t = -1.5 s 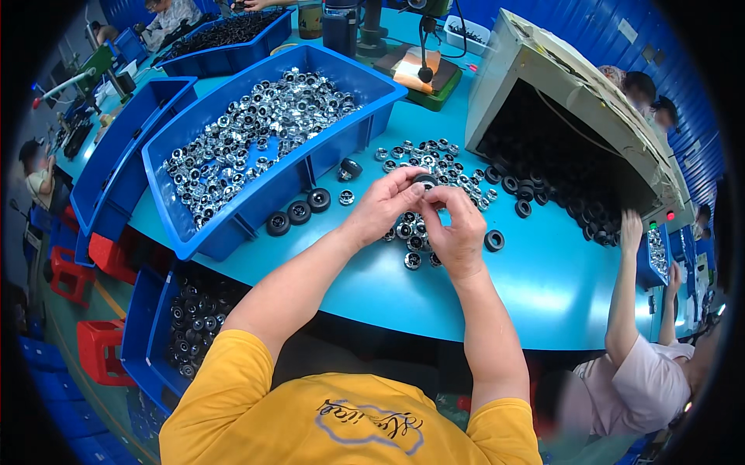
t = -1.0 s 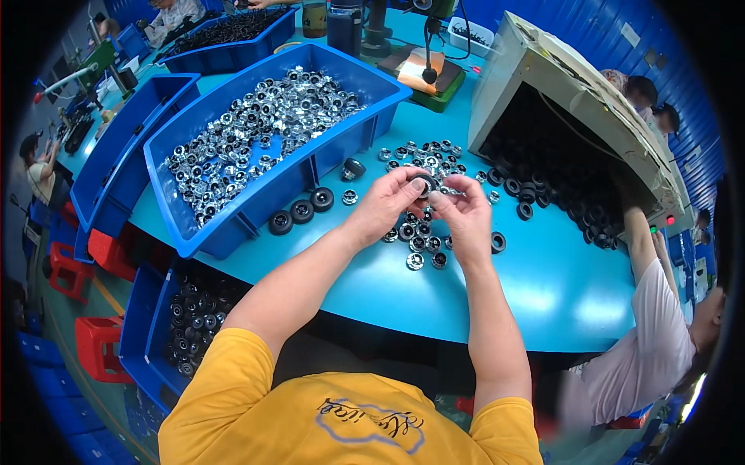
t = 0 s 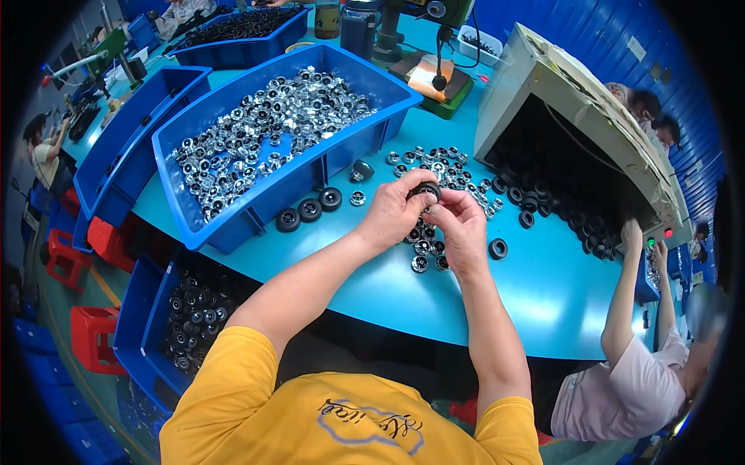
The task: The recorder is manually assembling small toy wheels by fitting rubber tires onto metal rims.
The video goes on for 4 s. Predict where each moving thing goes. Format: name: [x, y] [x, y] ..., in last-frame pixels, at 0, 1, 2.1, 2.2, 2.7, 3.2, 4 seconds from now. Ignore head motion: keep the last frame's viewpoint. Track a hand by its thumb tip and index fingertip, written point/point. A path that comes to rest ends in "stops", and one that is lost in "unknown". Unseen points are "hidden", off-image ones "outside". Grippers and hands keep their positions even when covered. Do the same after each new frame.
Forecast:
black rubber tire: [425, 192] [434, 198] [439, 204] [443, 204] [439, 202] [437, 200] [435, 193]
chrome wheel rim: [426, 198] [439, 198] hidden hidden [441, 202] [440, 201] [436, 193]
left hand: [431, 196]/[439, 183] [433, 209]/[446, 177] [430, 213]/[450, 186] [430, 212]/[451, 187] [438, 222]/[450, 193] [439, 210]/[449, 190] [437, 214]/[444, 181]
right hand: [432, 207]/[435, 195] [443, 195]/[437, 187] [436, 205]/[437, 196] [437, 204]/[437, 196] [453, 196]/[440, 199] stops

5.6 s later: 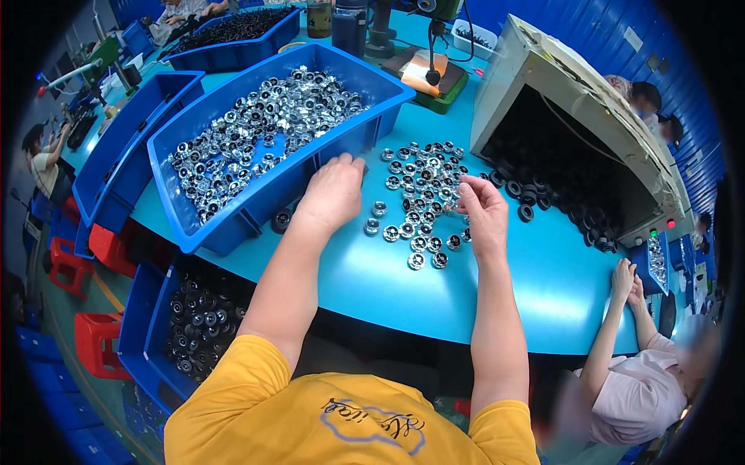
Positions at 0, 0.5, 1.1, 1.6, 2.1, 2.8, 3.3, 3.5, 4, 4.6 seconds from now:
black rubber tire: [498, 244] [498, 244] [498, 244] [498, 244] [498, 244] [498, 244] [498, 244] [498, 244] [498, 244] [460, 186]
assembled black toy wheel: [356, 167] [356, 167] [356, 167] [356, 167] [306, 234] [270, 272] hidden hidden hidden hidden
left hand: [358, 194]/[361, 164] [368, 185]/[362, 165] [370, 179]/[368, 165] [309, 255]/[297, 231] [305, 252]/[295, 225] [274, 288]/[267, 261] [196, 319]/[191, 310] [263, 294]/[263, 290] [431, 261]/[436, 259] [450, 191]/[453, 180]
right hand: [461, 186]/[459, 180] [441, 200]/[440, 193] [438, 200]/[438, 194] [351, 232]/[343, 199] [317, 243]/[301, 223] [287, 281]/[267, 248] [238, 311]/[224, 298] [339, 237]/[334, 229] [500, 240]/[509, 221] [459, 206]/[474, 177]

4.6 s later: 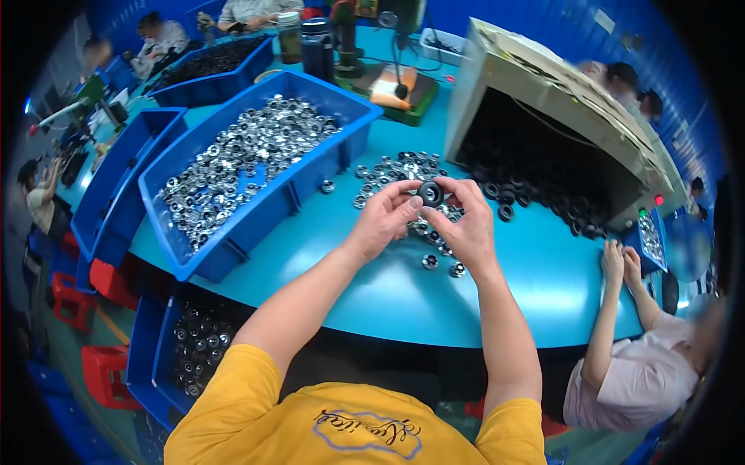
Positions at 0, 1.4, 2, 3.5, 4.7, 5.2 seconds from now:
black rubber tire: [430, 194] [404, 191] [397, 198] [409, 200] [406, 203] [405, 207]
chrome wheel rim: [430, 263] [427, 193] [425, 202] [413, 205] [409, 209] [408, 211]
left hand: [419, 201]/[422, 190] [399, 196]/[406, 195] [409, 213]/[398, 186] [399, 194]/[417, 192] [410, 208]/[418, 195] [408, 211]/[413, 198]
right hand: [429, 214]/[441, 184] [431, 194]/[423, 181] [416, 212]/[423, 190] [408, 213]/[418, 203] [414, 207]/[406, 205] [404, 213]/[405, 202]

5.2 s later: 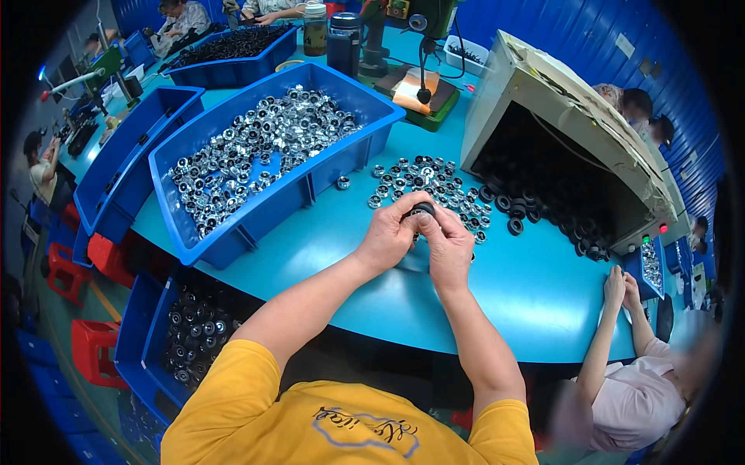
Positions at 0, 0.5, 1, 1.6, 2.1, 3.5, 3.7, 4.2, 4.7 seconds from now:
black rubber tire: [423, 212] [429, 208] [425, 217] [422, 217] [427, 208] [491, 213] hidden hidden hidden
chrome wheel rim: [421, 216] [429, 213] [429, 218] [428, 217] [436, 209] hidden hidden hidden hidden
left hand: [425, 216]/[430, 204] [433, 224]/[440, 192] [427, 228]/[432, 193] [428, 232]/[434, 203] [429, 226]/[432, 196] [427, 217]/[434, 204] [429, 219]/[436, 205] [432, 229]/[439, 217] [435, 234]/[442, 225]
right hand: [421, 218]/[422, 206] [437, 207]/[428, 200] [429, 212]/[424, 203] [432, 209]/[425, 203] [440, 210]/[436, 203] [493, 202]/[494, 219] [538, 162]/[531, 167] [483, 160]/[488, 135] [502, 125]/[508, 121]

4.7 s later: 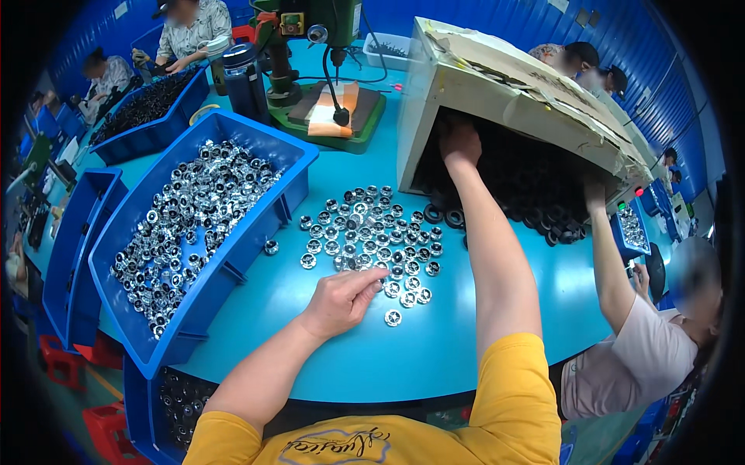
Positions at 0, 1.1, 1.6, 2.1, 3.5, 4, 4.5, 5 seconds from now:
chrome wheel rim: hidden hidden [468, 157] hidden [402, 269] [391, 259] [387, 261] [380, 267]
black rubber tire: hidden hidden hidden [366, 251] [370, 266] [345, 264] [350, 267] [351, 261]
left hand: [379, 286]/[385, 275] [376, 293]/[386, 287] [377, 286]/[385, 278] [354, 256]/[363, 243] [352, 262]/[369, 269] [365, 274]/[346, 248] [367, 277]/[349, 253] [367, 276]/[354, 245]
right hand: [439, 127]/[445, 121] [427, 139]/[427, 133] [446, 149]/[453, 135] [367, 267]/[372, 258] [375, 270]/[375, 253] [392, 254]/[383, 245] [383, 265]/[378, 242] [375, 273]/[369, 251]

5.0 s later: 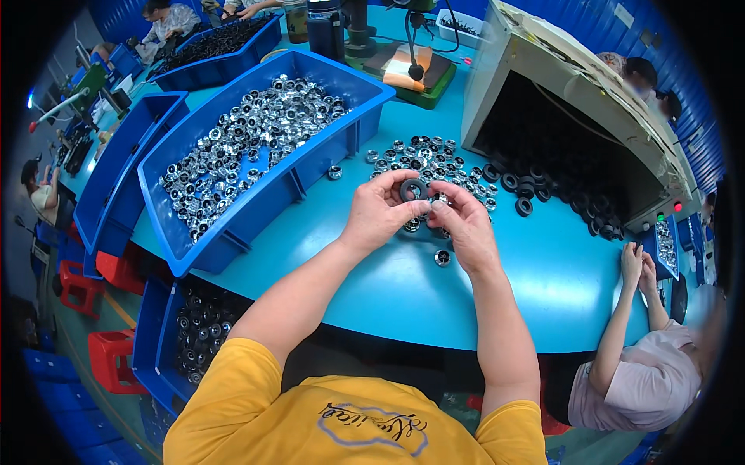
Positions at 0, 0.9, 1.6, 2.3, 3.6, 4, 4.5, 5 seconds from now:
chrome wheel rim: [440, 201] [443, 202] [445, 200] [445, 197] [446, 192] [446, 192] [452, 186] [454, 185]
left hand: [426, 207]/[418, 177] [425, 212]/[422, 176] [426, 210]/[422, 178] [420, 198]/[423, 177] [403, 182]/[423, 196] stops
right hand: [435, 204]/[431, 186] [435, 205]/[432, 186] [436, 206]/[433, 185] [440, 201]/[445, 176] [437, 204]/[445, 183] [441, 201]/[446, 182] [453, 192]/[450, 180] [458, 190]/[451, 178]

